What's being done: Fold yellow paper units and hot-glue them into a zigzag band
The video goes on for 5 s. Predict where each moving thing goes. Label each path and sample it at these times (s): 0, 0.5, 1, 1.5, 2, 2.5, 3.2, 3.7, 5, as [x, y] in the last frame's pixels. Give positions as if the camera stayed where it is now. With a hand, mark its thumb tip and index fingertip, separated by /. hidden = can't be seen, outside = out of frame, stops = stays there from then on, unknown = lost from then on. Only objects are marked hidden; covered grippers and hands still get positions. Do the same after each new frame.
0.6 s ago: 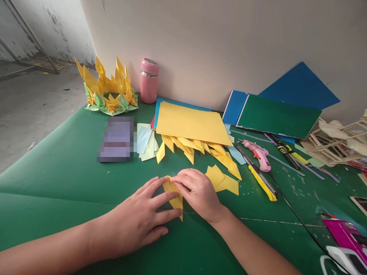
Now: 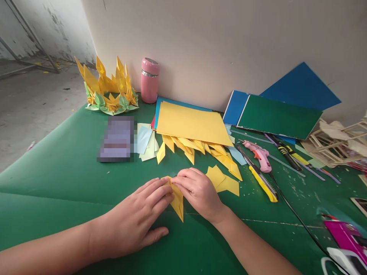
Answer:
small folded yellow paper unit: [176, 197] [175, 196] [176, 197] [176, 197] [175, 197] [170, 190] [173, 188] [172, 185] [174, 185]
left hand: [165, 227]/[176, 199] [168, 225]/[171, 202] [168, 225]/[174, 200] [166, 225]/[175, 200] [170, 227]/[172, 197] [150, 191]/[170, 191] [151, 194]/[169, 203] [151, 196]/[168, 206] [154, 197]/[170, 204]
right hand: [176, 180]/[169, 183] [176, 179]/[170, 183] [180, 181]/[169, 184] [188, 185]/[169, 180] [173, 204]/[169, 196] [187, 188]/[172, 194] [183, 188]/[174, 195] [169, 198]/[171, 204] [171, 204]/[169, 201]

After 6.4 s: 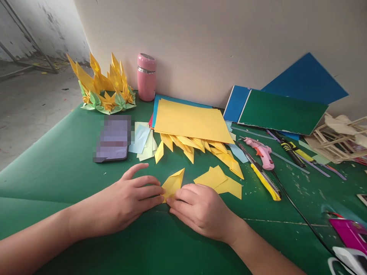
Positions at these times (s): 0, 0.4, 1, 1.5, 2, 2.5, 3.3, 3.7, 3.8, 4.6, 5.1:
right hand: [172, 207]/[168, 202] [171, 207]/[168, 204] [171, 207]/[170, 205] [171, 207]/[168, 204] [171, 205]/[169, 206] [172, 199]/[169, 204] [167, 191]/[169, 197] [168, 189]/[170, 197] [168, 189]/[170, 196] [167, 188]/[168, 196] [182, 184]/[166, 188]

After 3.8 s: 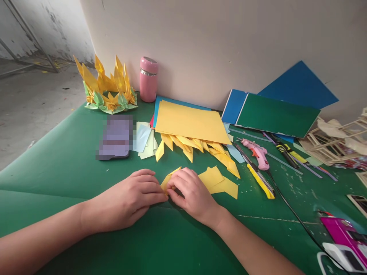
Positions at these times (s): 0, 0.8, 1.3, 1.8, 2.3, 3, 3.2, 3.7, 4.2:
small folded yellow paper unit: [167, 182] [167, 182] [169, 185] [173, 184] [176, 186] [179, 188] [179, 198] stops
left hand: [153, 197]/[171, 202] [156, 198]/[168, 205] [156, 199]/[168, 205] [161, 201]/[166, 201] [162, 198]/[166, 194] [160, 200]/[170, 197] [159, 200]/[171, 197] [157, 199]/[173, 198] [157, 198]/[170, 198]
right hand: [168, 186]/[169, 193] [167, 185]/[167, 193] [181, 181]/[166, 186] [183, 174]/[171, 174] [174, 187]/[171, 185] [174, 190]/[171, 186] [172, 185]/[167, 181] [171, 187]/[171, 189] [172, 184]/[171, 190]

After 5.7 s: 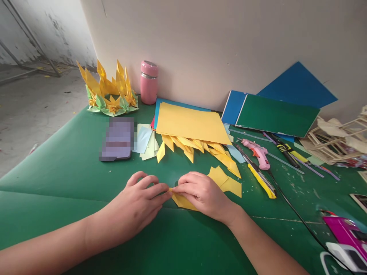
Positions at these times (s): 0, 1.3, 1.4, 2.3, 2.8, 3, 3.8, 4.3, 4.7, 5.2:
right hand: [179, 189]/[171, 193] [185, 189]/[173, 191] [188, 188]/[175, 192] [179, 190]/[180, 193] [182, 182]/[180, 191] [183, 187]/[180, 194] [182, 190]/[178, 192] [182, 195]/[178, 199] [180, 191]/[177, 192] [180, 191]/[177, 197]

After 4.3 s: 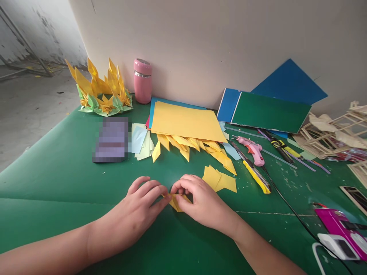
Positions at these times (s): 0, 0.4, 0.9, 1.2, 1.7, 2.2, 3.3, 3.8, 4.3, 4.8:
left hand: [155, 202]/[172, 202] [158, 200]/[173, 197] [156, 198]/[170, 198] [157, 200]/[169, 196] [159, 199]/[167, 195] [161, 199]/[166, 193] [160, 198]/[166, 195] [158, 202]/[173, 200] stops
right hand: [179, 195]/[175, 199] [176, 190]/[173, 191] [176, 191]/[173, 197] [176, 190]/[171, 195] [174, 191]/[171, 200] [172, 192]/[174, 202] [178, 194]/[169, 199] [183, 196]/[180, 197] [183, 192]/[185, 200] [185, 193]/[185, 197]

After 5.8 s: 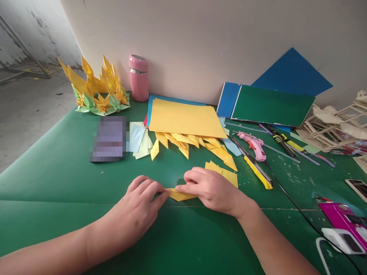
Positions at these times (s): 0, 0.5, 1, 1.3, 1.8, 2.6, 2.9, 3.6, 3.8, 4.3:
small folded yellow paper unit: [181, 195] [180, 192] [170, 195] [171, 193] [174, 192] [176, 191] [175, 191] [174, 191] stops
left hand: [154, 199]/[170, 196] [158, 199]/[169, 196] [162, 193]/[164, 198] [164, 193]/[160, 199] [166, 195]/[162, 198] [164, 195]/[164, 199] [167, 197]/[163, 198] [166, 192]/[162, 198] [167, 194]/[161, 199] [166, 190]/[162, 197]
right hand: [193, 184]/[174, 190] [199, 176]/[195, 190] [170, 202]/[172, 203] [174, 194]/[177, 204] [175, 197]/[173, 197] [185, 185]/[186, 191] [183, 187]/[181, 194] [177, 194]/[177, 201] [178, 193]/[178, 200] [180, 193]/[179, 197]

